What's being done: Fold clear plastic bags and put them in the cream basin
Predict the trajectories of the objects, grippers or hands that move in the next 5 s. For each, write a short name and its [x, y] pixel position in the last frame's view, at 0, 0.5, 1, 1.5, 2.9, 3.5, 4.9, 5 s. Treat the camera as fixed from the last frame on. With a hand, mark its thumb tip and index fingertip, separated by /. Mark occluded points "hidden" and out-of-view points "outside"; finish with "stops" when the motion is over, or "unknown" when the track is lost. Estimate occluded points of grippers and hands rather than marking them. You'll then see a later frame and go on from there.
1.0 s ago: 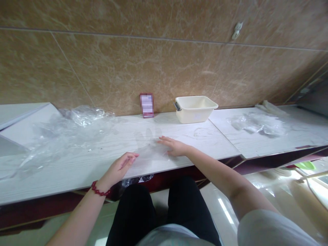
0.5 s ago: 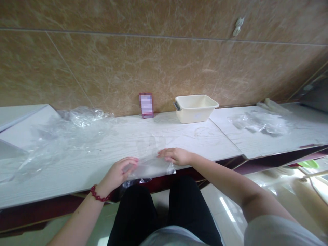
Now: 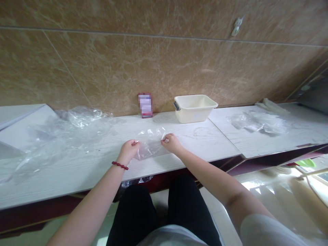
clear plastic bag: [151, 144] [152, 144] [153, 142] [159, 142] [162, 143] [162, 144] [159, 143] [159, 143]
left hand: [141, 142]/[140, 145] [141, 141]/[138, 137] [146, 140]/[146, 136] [158, 147]/[158, 137] [159, 148]/[161, 140] [159, 149]/[162, 140] [159, 149]/[160, 138] [158, 149]/[158, 138]
right hand: [163, 141]/[163, 142] [165, 141]/[163, 136] [165, 140]/[164, 134] [169, 135]/[167, 130] [169, 137]/[163, 130] [167, 145]/[167, 137] [162, 144]/[163, 135] [162, 144]/[163, 135]

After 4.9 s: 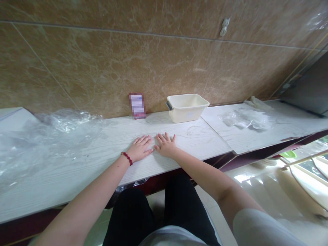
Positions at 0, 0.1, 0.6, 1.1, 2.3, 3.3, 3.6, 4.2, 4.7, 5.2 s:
clear plastic bag: [153, 144] [152, 144] [147, 143] [148, 144] [147, 144] [145, 144] [143, 144] [142, 144] [144, 144] [148, 145]
left hand: [153, 150]/[153, 139] [151, 151]/[151, 139] [136, 146]/[133, 136] [133, 148]/[131, 138] [135, 137]/[134, 132] [136, 137]/[135, 133] [132, 137]/[132, 132] [132, 142]/[131, 136] [141, 146]/[140, 138] [142, 146]/[139, 138]
right hand: [155, 145]/[156, 136] [155, 145]/[157, 136] [156, 144]/[159, 134] [161, 149]/[161, 142] [153, 146]/[154, 140] [140, 147]/[139, 140] [138, 148]/[138, 140] [137, 150]/[138, 139] [145, 144]/[147, 135] [159, 148]/[158, 142]

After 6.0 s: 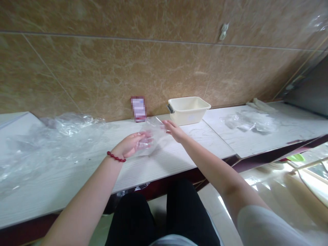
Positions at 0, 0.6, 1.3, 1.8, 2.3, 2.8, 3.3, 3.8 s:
clear plastic bag: [151, 137] [146, 136] [149, 143] [150, 144] [152, 147] stops
left hand: [146, 136]/[151, 134] [139, 135]/[142, 133] [145, 141]/[149, 135] [143, 138]/[147, 134] [146, 139]/[151, 136] [145, 137]/[151, 135] stops
right hand: [163, 122]/[158, 125] [152, 127]/[149, 132] [146, 137]/[148, 124] [157, 131]/[155, 131] [152, 125]/[152, 128] [149, 128]/[150, 125] [147, 137]/[145, 132] [149, 135]/[146, 132]

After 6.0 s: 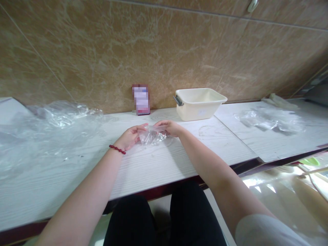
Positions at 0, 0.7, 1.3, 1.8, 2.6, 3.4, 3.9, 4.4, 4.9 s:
clear plastic bag: [153, 135] [153, 138] [153, 140] [153, 138] [152, 136] [144, 134] [144, 121] [145, 118] [149, 119]
left hand: [145, 133]/[145, 131] [145, 140]/[148, 141] [148, 137]/[150, 132] [149, 137]/[152, 137] [150, 136]/[149, 133] [146, 130]/[141, 122] [144, 127]/[142, 120] [147, 128]/[142, 119] [149, 130]/[146, 120]
right hand: [157, 128]/[154, 128] [168, 132]/[160, 137] [168, 131]/[160, 136] [158, 125]/[152, 123] [153, 129]/[154, 123] [149, 133]/[153, 134] [155, 124]/[155, 126] [157, 118]/[159, 126] [157, 122]/[155, 119]

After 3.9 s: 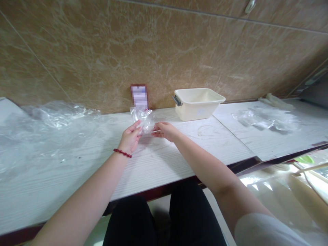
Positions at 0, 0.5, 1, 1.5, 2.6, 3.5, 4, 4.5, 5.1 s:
clear plastic bag: [143, 121] [144, 118] [148, 119] [149, 121] [149, 123] [149, 125] [148, 126] [144, 122] [145, 123]
left hand: [143, 128]/[141, 121] [146, 129]/[141, 119] [148, 130]/[145, 120] [150, 132]/[148, 122] [153, 134]/[153, 123] [152, 134]/[155, 128] [153, 134]/[153, 127] [149, 130]/[144, 120] [146, 128]/[139, 115]
right hand: [154, 124]/[154, 127] [156, 118]/[158, 126] [156, 122]/[155, 119] [156, 122]/[157, 117] [153, 124]/[159, 113] [153, 122]/[153, 123] [151, 123]/[156, 124] [153, 123]/[155, 124] [152, 122]/[155, 119]

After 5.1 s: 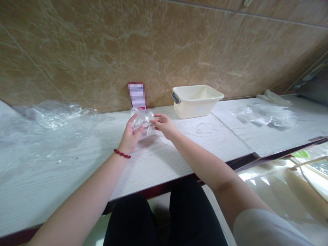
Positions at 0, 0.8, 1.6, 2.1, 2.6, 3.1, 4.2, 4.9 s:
clear plastic bag: [143, 122] [145, 125] [142, 127] [141, 127] [143, 126] [146, 128] [150, 131] [151, 129]
left hand: [144, 127]/[137, 114] [145, 128]/[145, 126] [147, 130]/[146, 122] [147, 130]/[146, 121] [145, 126]/[138, 114] [147, 129]/[147, 122] [153, 137]/[154, 125] [151, 134]/[148, 120]
right hand: [150, 120]/[153, 117] [149, 122]/[153, 122] [146, 125]/[149, 125] [145, 126]/[145, 125] [148, 122]/[150, 122] [150, 122]/[153, 122] [151, 119]/[153, 126] [154, 117]/[155, 122]

